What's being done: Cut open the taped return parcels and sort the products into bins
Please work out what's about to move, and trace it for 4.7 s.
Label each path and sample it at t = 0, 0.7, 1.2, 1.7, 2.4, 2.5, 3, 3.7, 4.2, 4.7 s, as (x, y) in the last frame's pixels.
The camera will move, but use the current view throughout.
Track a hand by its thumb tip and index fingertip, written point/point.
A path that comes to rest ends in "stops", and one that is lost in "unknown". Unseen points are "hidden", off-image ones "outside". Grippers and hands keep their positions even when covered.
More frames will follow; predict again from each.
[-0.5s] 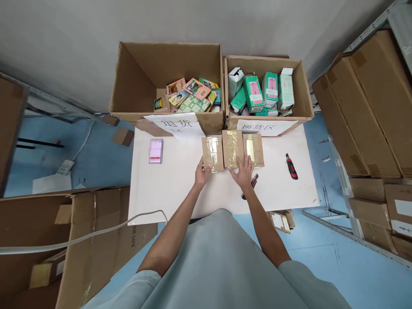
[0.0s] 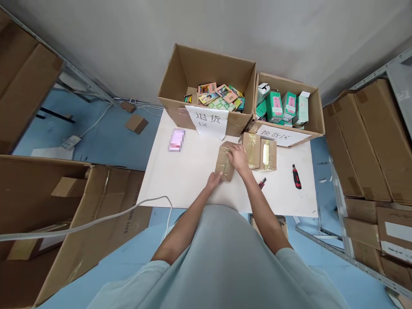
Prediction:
small taped cardboard parcel with white label: (225, 161) (193, 190) (192, 191) (196, 195) (194, 190) (193, 190) (193, 195) (208, 198) (181, 189) (179, 188)
left hand: (224, 169)/(219, 169) (175, 189)/(175, 186) (176, 198)/(175, 186) (174, 195)/(178, 192) (176, 193)/(178, 186) (176, 192)/(178, 185) (176, 200)/(173, 190) (193, 221)/(198, 202) (164, 193)/(169, 186) (162, 191)/(163, 190)
right hand: (228, 150)/(225, 147) (207, 189)/(209, 189) (201, 199)/(214, 188) unknown

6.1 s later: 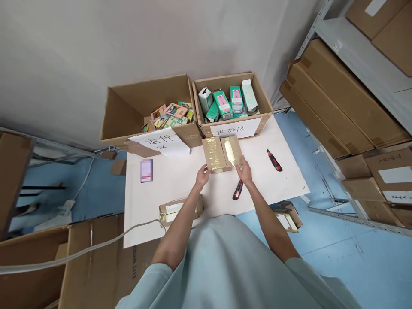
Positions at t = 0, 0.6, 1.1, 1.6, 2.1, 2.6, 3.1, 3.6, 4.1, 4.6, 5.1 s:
small taped cardboard parcel with white label: (180, 210) (180, 210) (185, 209) (186, 210) (184, 210) (185, 209) (185, 208) (196, 210) (196, 209) (189, 206) (192, 205)
red and black utility knife: (238, 190) (238, 190) (237, 186) (195, 207) (155, 224) (150, 225) (161, 219) (194, 214) (207, 206) (206, 198) (208, 201)
tall taped cardboard parcel: (214, 154) (202, 156) (205, 154) stops
small taped cardboard parcel with white label: (232, 151) (221, 153) stops
left hand: (211, 167)/(208, 163) (200, 169)/(197, 167) (164, 200)/(161, 198) (168, 218)/(166, 210) (163, 221)/(168, 213) (165, 220)/(169, 211) (163, 219)/(169, 211) (176, 218)/(179, 210) (179, 215)/(179, 209) (195, 207)/(194, 198) (205, 203)/(206, 194)
right hand: (236, 164)/(241, 155) (228, 170)/(231, 158) (237, 188)/(246, 178) (200, 209)/(207, 204) (174, 222)/(175, 212) (171, 222)/(173, 211) (184, 214)/(180, 208) (214, 214)/(208, 207) (226, 207)/(214, 203) (221, 197)/(213, 194) (216, 206)/(215, 195)

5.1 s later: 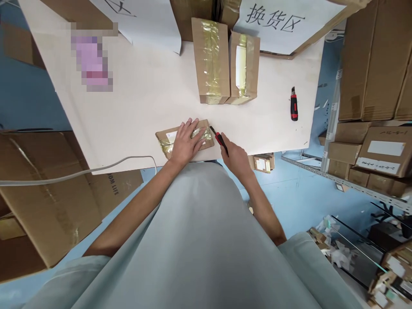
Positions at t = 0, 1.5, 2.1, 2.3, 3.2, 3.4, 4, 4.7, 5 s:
red and black utility knife: (220, 140) (215, 147) (216, 143) (215, 144) (207, 152) (183, 155) (165, 153) (206, 150) (228, 142)
left hand: (206, 141)/(207, 128) (205, 139)/(207, 127) (207, 141)/(207, 129) (206, 141)/(206, 132) (174, 136)/(173, 123) (166, 134)/(166, 131) (164, 135)/(168, 133) (162, 135)/(166, 131) (200, 153)/(194, 124)
right hand: (223, 146)/(222, 133) (218, 160)/(217, 143) (217, 157)/(217, 139) (219, 158)/(217, 141) (210, 160)/(209, 146) (187, 163)/(186, 148) (166, 163)/(171, 148) (202, 157)/(208, 147) (226, 145)/(223, 147)

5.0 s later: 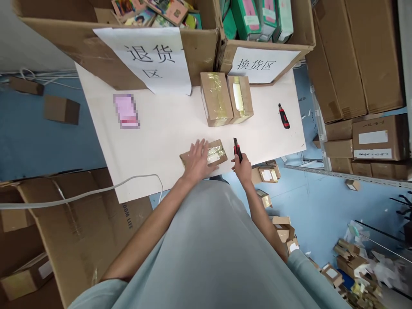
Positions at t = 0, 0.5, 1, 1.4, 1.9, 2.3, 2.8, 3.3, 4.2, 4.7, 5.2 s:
small taped cardboard parcel with white label: (206, 155) (204, 154) (202, 149) (205, 143) (203, 143) (203, 144) (203, 144) (186, 153) (189, 154) stops
red and black utility knife: (238, 151) (243, 151) (240, 141) (235, 142) (225, 145) (223, 145) (225, 150) (220, 143) (199, 157) (187, 160) (189, 157)
left hand: (216, 165)/(208, 141) (218, 158)/(216, 131) (195, 165)/(198, 141) (217, 141)/(217, 134) (216, 140)/(217, 134) (215, 140)/(217, 136) (214, 142)/(216, 136) (177, 161)/(179, 151) (173, 163)/(172, 155) stops
right hand: (236, 154)/(234, 156) (242, 153)/(240, 157) (240, 143)/(237, 147) (235, 144)/(231, 146) (228, 152)/(225, 140) (229, 157)/(225, 142) (233, 163)/(229, 149) (219, 144)/(220, 148) (200, 160)/(198, 154) (194, 162)/(186, 157) (200, 155)/(192, 153)

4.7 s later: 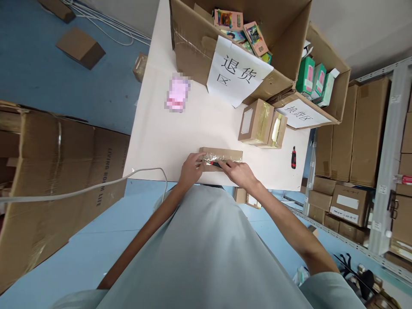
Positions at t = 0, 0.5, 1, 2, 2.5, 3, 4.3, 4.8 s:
small taped cardboard parcel with white label: (220, 160) (221, 160) (222, 159) (223, 161) (223, 161) (210, 159) (230, 159) (230, 160)
red and black utility knife: (220, 164) (222, 162) (248, 164) (253, 170) (247, 172) (242, 167) (224, 174) (221, 172)
left hand: (204, 162)/(207, 154) (204, 162)/(206, 153) (205, 161)/(205, 152) (208, 160)/(207, 152) (210, 159)/(207, 153) (190, 155)/(190, 148) (223, 156)/(223, 149) (223, 156)/(222, 149)
right hand: (227, 168)/(218, 160) (235, 165)/(225, 159) (256, 167)/(249, 162) (259, 172)/(253, 170) (248, 173)/(243, 170) (242, 168)/(235, 168) (224, 182)/(226, 167) (221, 182)/(224, 167)

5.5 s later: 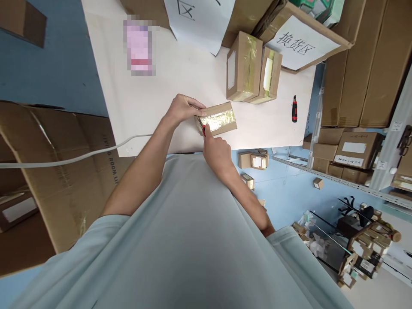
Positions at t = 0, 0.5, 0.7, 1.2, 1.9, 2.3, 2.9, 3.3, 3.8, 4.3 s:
small taped cardboard parcel with white label: (216, 118) (218, 119) (218, 121) (220, 119) (219, 118) (219, 119) (207, 126) (201, 127) (217, 123) (216, 118)
red and black utility knife: (204, 130) (204, 130) (207, 137) (238, 132) (238, 119) (241, 124) (229, 122) (227, 122) (238, 122) (247, 123)
left hand: (206, 116)/(203, 108) (208, 117)/(204, 110) (209, 117)/(204, 110) (215, 115)/(215, 106) (231, 121)/(232, 118) (231, 123)/(231, 120) (203, 136)/(203, 128) (193, 137)/(190, 128) (199, 128)/(197, 127) (197, 123)/(196, 119)
right hand: (201, 138)/(207, 120) (208, 146)/(208, 127) (209, 156)/(208, 136) (241, 142)/(241, 127) (243, 131)/(240, 113) (244, 134)/(244, 123) (227, 121)/(227, 126) (227, 122)/(226, 126) unknown

